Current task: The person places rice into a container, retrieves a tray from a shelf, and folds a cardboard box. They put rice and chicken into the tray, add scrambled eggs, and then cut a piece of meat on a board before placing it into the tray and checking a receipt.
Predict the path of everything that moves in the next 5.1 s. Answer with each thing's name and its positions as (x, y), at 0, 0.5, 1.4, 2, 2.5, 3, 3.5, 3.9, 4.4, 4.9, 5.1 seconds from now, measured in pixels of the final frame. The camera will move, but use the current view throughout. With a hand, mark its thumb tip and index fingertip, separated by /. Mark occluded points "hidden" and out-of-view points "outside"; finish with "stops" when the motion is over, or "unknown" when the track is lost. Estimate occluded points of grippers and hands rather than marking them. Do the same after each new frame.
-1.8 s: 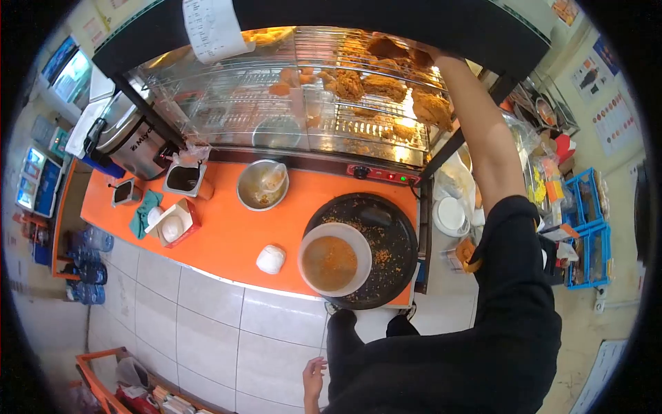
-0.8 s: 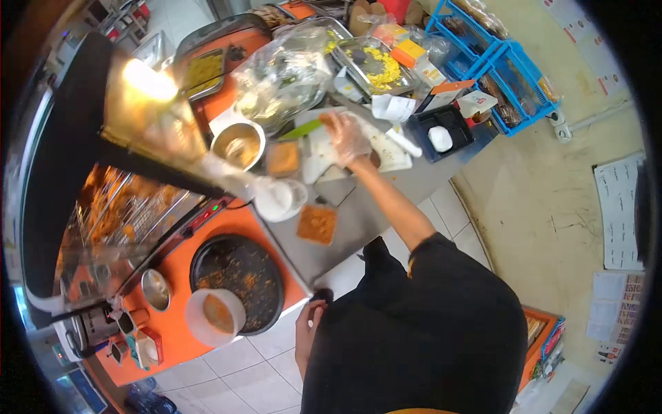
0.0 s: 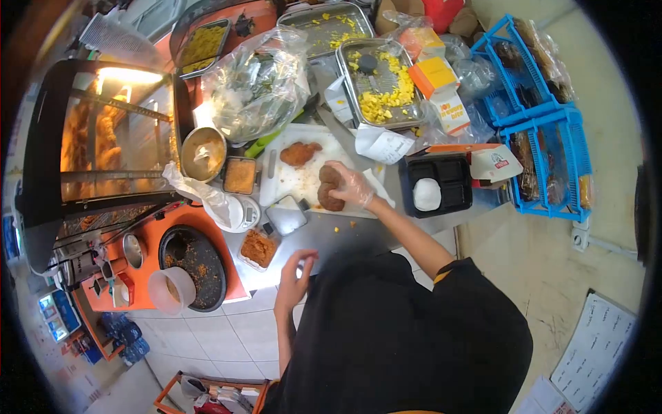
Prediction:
fried chicken piece: (300, 154) (304, 151) (326, 178) (324, 180) (324, 180) (324, 180) (324, 180) (324, 180) (302, 199) (309, 186) (308, 180)
brown meat patties: (331, 188) (391, 172) stops
white-handled knife: (357, 164) (357, 164) (330, 187) (336, 192) (342, 196) (338, 196) (330, 202) (323, 205) (355, 178) (365, 179) (371, 180)
left hand: (312, 259)/(315, 252) (306, 161)/(297, 144) (310, 176)/(306, 165) (337, 130)/(339, 121) (345, 134)/(347, 123) (341, 139)/(341, 127) (330, 145)/(330, 134) (321, 152)/(320, 139) (291, 204)/(279, 192) (256, 305)/(251, 295) (251, 315)/(249, 308)
right hand: (333, 193)/(331, 162) (387, 189)/(408, 166) (351, 225)/(357, 219) (347, 228)/(356, 226) (354, 230)/(362, 227) (351, 230)/(359, 230) (342, 232)/(352, 229) (338, 238)/(347, 232) (366, 219)/(378, 206) (314, 200)/(297, 181) (308, 187)/(297, 176)

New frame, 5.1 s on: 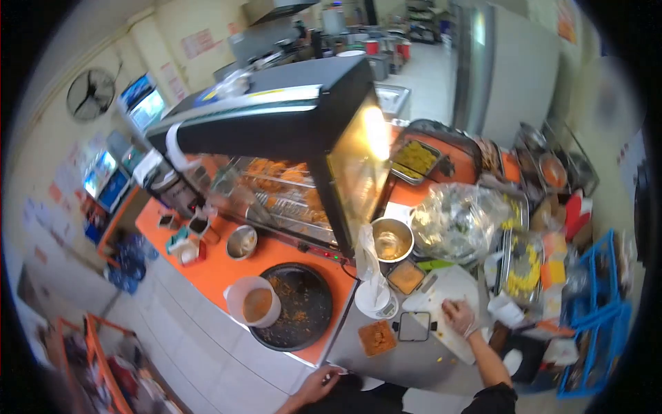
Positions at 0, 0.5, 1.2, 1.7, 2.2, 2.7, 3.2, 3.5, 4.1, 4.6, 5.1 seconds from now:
fried chicken piece: (450, 309) (484, 314) (536, 352) (523, 370) (525, 366) stops
brown meat patties: (501, 334) (501, 334) (501, 334) (501, 334) (501, 334) (501, 334) (499, 332) (501, 332) (459, 307) (461, 314) (462, 315)
white-handled knife: (497, 327) (506, 329) (506, 329) (506, 329) (506, 329) (506, 329) (506, 329) (506, 329) (506, 329) (482, 313) (470, 325)
left hand: (338, 378)/(341, 371) (384, 373)/(387, 370) (512, 376)/(526, 348) (500, 378)/(517, 349) (503, 380)/(519, 350) (501, 372)/(509, 360) (482, 363)/(483, 355) (439, 381)/(441, 374) (426, 344)/(431, 334) (459, 326)/(462, 297) (478, 281)/(480, 274)
right hand: (447, 315)/(446, 302) (502, 313)/(495, 304) (541, 346)/(533, 344) (521, 377)/(524, 364) (521, 375)/(525, 361) (526, 373)/(529, 367) (500, 339)/(507, 323) (501, 338)/(508, 327) (477, 319)/(487, 304) (473, 349)/(477, 348) (465, 355)/(470, 354)

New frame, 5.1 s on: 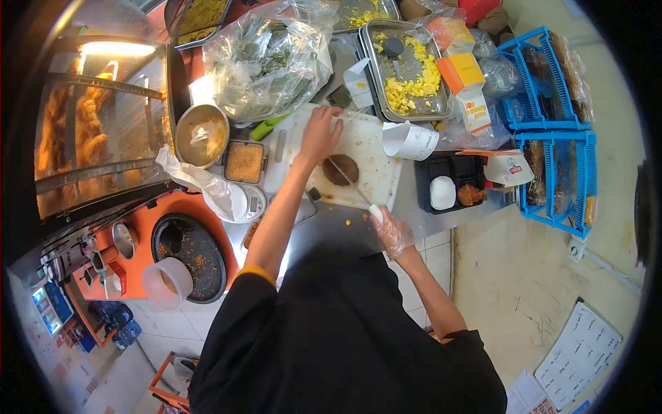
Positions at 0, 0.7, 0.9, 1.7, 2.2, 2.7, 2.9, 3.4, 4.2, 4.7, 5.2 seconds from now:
brown meat patties: (340, 170) (340, 170) (340, 170) (341, 172) (342, 169) (341, 169) (341, 169) (339, 171) (445, 187) (475, 170) (472, 170)
white-handled knife: (355, 187) (363, 187) (364, 186) (359, 173) (348, 176) (350, 188) (353, 190) (388, 156) stops
left hand: (339, 121)/(339, 111) (362, 121)/(360, 109) (367, 123)/(366, 110) (335, 180)/(325, 166) (326, 165)/(326, 163) (347, 118)/(344, 108) (334, 113)/(328, 101) (306, 288)/(309, 280) (308, 294)/(310, 285) (376, 287)/(374, 279) (418, 209)/(410, 194)
right hand: (372, 220)/(379, 214) (375, 216)/(383, 214) (373, 214)/(380, 213) (379, 219)/(385, 215) (370, 219)/(377, 218) (360, 218)/(370, 215) (365, 218)/(371, 216) (330, 186)/(324, 166) (459, 179)/(450, 163) (459, 172)/(469, 151) (398, 62)/(403, 48)

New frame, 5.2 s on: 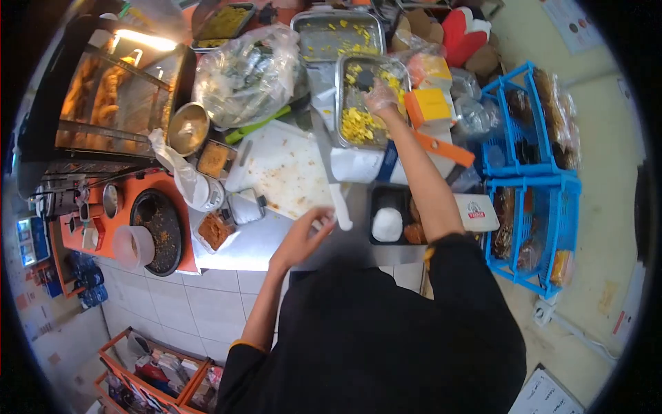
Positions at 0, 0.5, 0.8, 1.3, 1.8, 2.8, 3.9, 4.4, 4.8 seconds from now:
brown meat patties: (416, 208) (416, 208) (421, 205) (418, 202) (409, 206) (380, 211) stops
orange and white cardboard box: (432, 155) (402, 168) (428, 171) (428, 168) (426, 167) (409, 152) (409, 152) (404, 184) (419, 173)
small dark scoop: (364, 80) (364, 80) (364, 80) (364, 80) (364, 80) (362, 84) (356, 125) (394, 106) (432, 205)
left hand: (332, 226)/(331, 212) (378, 191)/(384, 157) (401, 169)/(400, 162) (400, 167)/(399, 160) (399, 165)/(398, 160) (342, 123)/(336, 110) (342, 120)/(346, 108) (380, 186)/(388, 154) (398, 169)/(400, 155)
right hand: (363, 93)/(373, 80) (419, 155)/(415, 153) (416, 210)/(428, 198) (409, 208)/(425, 194) (402, 205)/(414, 195) (364, 99)/(372, 76) (346, 135)/(364, 127) (389, 106)/(400, 126) (432, 210)/(437, 203)

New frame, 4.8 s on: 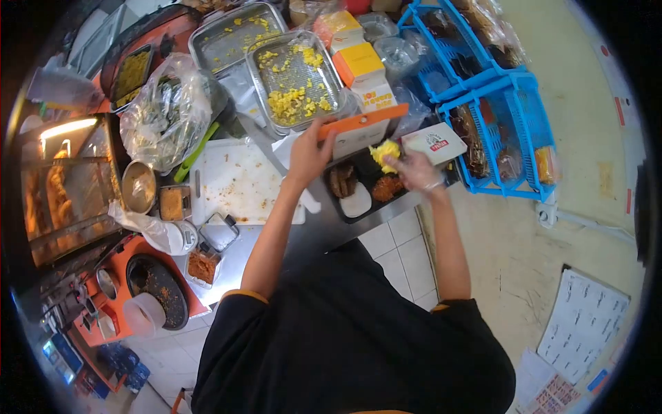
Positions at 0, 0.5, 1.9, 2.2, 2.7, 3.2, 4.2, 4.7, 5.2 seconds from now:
black compartment meal tray: (365, 184) (365, 184) (365, 184) (367, 182) (359, 212) (362, 193) stops
orange and white cardboard box: (361, 129) (369, 144) (369, 144) (369, 144) (369, 144) (369, 144) (369, 144) (369, 144) hidden
small dark scoop: (386, 155) (377, 141) (317, 71) hidden hidden hidden hidden hidden hidden
long printed paper receipt: hidden hidden hidden hidden hidden (37, 324) (220, 349) (419, 110) (355, 42)
left hand: (336, 135)/(332, 121) (286, 155)/(270, 134) (310, 212)/(310, 208) (250, 168)/(244, 157) (70, 319)/(67, 307) (37, 321)/(35, 321) (223, 216)/(220, 173) (332, 39)/(331, 8) (315, 25)/outside
right hand: (388, 160)/(392, 150) (377, 155)/(391, 127) (377, 192)/(375, 183) (372, 221)/(371, 191) (330, 245)/(327, 231) (274, 315)/(273, 305) (285, 288)/(285, 269) (372, 186)/(362, 175) (352, 162)/(344, 154)

